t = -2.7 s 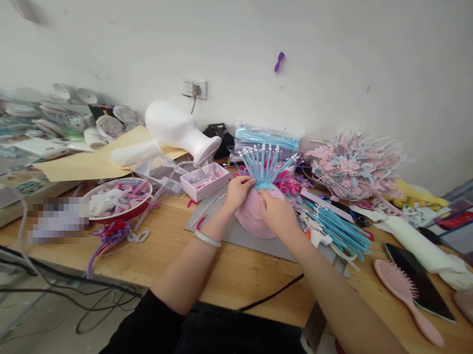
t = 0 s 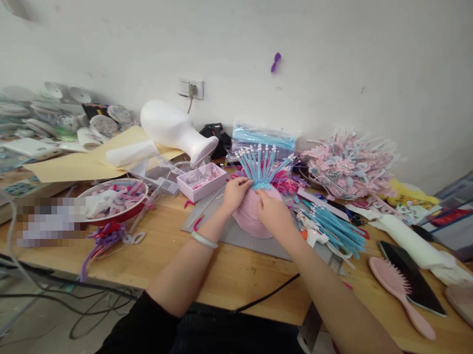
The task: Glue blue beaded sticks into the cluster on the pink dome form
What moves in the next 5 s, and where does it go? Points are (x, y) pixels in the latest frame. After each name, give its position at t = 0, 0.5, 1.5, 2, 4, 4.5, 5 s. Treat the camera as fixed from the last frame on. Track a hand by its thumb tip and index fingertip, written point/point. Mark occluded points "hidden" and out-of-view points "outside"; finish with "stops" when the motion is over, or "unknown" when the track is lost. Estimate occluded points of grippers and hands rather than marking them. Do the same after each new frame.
left hand: (252, 181)/(249, 188) (252, 181)/(249, 188) (238, 169)/(247, 182) (239, 175)/(246, 186) (254, 190)/(252, 193) stops
right hand: (261, 202)/(257, 192) (261, 202)/(256, 192) (268, 199)/(263, 190) (314, 213)/(308, 216) unknown

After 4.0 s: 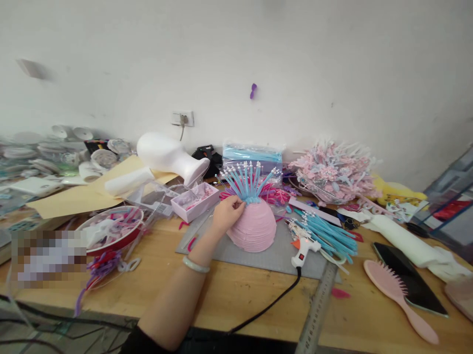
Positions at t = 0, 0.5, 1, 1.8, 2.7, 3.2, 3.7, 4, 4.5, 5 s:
blue beaded stick: hidden hidden hidden (342, 217) (275, 187) (269, 192) (266, 189) (247, 192) (241, 206) (242, 209)
left hand: (243, 204)/(242, 208) (243, 204)/(241, 208) (242, 204)/(241, 208) (234, 195)/(239, 203) (237, 201)/(245, 205) (237, 200)/(244, 206) (239, 197)/(245, 204) (256, 207)/(252, 214) (260, 211)/(260, 211) (262, 211)/(263, 210)

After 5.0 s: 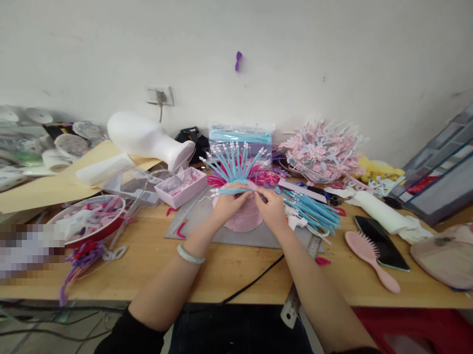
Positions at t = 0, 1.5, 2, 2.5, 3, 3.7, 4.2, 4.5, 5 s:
blue beaded stick: (231, 192) (239, 174) (204, 167) (215, 169) (216, 169) (212, 169) (209, 172) (214, 169) (218, 167)
left hand: (251, 192)/(252, 191) (248, 187)/(245, 195) (219, 174)/(215, 186) (226, 181)/(224, 190) (227, 181)/(226, 189) (225, 180)/(226, 186) (226, 180)/(222, 190) stops
right hand: (256, 194)/(251, 194) (250, 195)/(248, 208) (247, 196)/(244, 206) (246, 198)/(240, 205) (235, 198)/(230, 193) (231, 197)/(229, 188) stops

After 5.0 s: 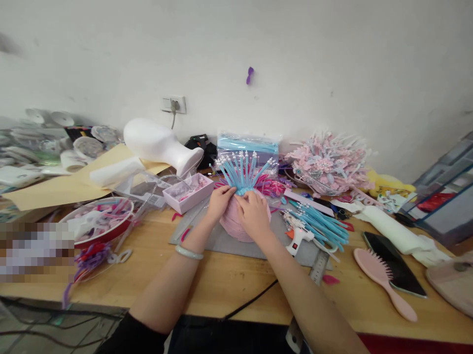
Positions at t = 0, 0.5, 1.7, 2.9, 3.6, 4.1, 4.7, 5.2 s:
left hand: (236, 189)/(232, 197) (235, 188)/(233, 193) (230, 184)/(218, 167) (232, 184)/(219, 168) (232, 185)/(218, 169) (232, 185)/(219, 170) (229, 183)/(221, 171) (231, 187)/(227, 180)

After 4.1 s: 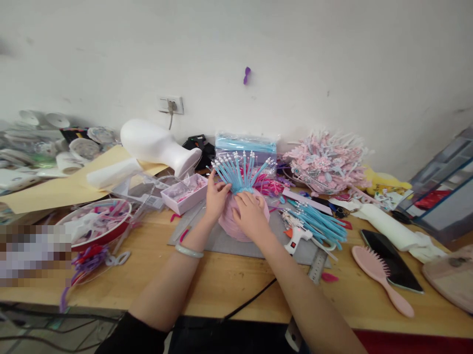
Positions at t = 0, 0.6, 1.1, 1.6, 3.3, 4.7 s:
white hot glue gun: (297, 233) (297, 233) (297, 233) (293, 232) (246, 187) (253, 193)
blue beaded stick: (222, 176) (219, 177) (219, 178) (208, 177) hidden (196, 176)
left hand: (231, 185)/(218, 170) (228, 183)/(219, 171) (229, 187)/(225, 180) (220, 184)/(218, 177) unknown
right hand: (234, 208)/(232, 198) (234, 208)/(233, 198) (234, 210)/(231, 198) (288, 224)/(297, 245) (249, 196)/(252, 199) (256, 205)/(259, 210)

